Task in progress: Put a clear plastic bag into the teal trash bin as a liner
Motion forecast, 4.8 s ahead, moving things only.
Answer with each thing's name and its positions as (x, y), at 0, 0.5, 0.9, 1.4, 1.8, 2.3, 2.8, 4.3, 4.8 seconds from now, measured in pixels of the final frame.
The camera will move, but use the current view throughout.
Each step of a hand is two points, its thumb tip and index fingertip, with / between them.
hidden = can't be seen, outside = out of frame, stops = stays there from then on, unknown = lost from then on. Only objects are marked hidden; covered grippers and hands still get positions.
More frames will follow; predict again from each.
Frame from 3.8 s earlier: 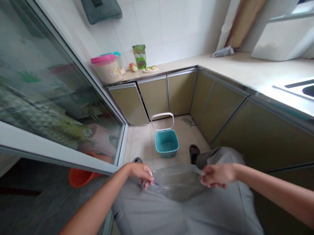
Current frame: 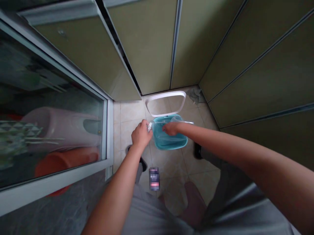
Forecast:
white hinged rim of the teal trash bin: (166, 104) (166, 104) (166, 104) (166, 104) (166, 104) (166, 104) (166, 104) (166, 104) (171, 126)
left hand: (150, 130)/(149, 125) (159, 145)/(163, 141) (156, 145)/(157, 146) (155, 153)/(156, 154) (153, 150)/(155, 148) (149, 136)/(145, 130) (152, 131)/(152, 128) (144, 111)/(146, 111) (151, 127)/(151, 126)
right hand: (166, 132)/(163, 131) (189, 145)/(183, 139) (192, 140)/(191, 140) (192, 147)/(192, 146) (191, 143)/(189, 144) (188, 127)/(187, 128) (186, 131)/(181, 127) (189, 106)/(187, 102) (191, 125)/(186, 121)

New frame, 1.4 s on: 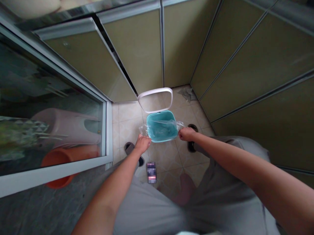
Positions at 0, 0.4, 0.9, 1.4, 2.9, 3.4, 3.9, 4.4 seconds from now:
white hinged rim of the teal trash bin: (156, 101) (156, 101) (156, 101) (156, 101) (156, 101) (161, 119) (162, 127) (162, 125)
left hand: (149, 144)/(150, 145) (147, 142)/(149, 141) (143, 130)/(140, 126) (146, 126)/(146, 123) (138, 108)/(140, 108) (144, 121)/(145, 120) (150, 139)/(148, 128) (151, 140)/(147, 127)
right hand: (181, 137)/(181, 137) (181, 134)/(180, 135) (178, 121)/(177, 121) (175, 123)/(171, 120) (178, 101)/(176, 99) (179, 117)/(175, 114) (179, 128)/(177, 128) unknown

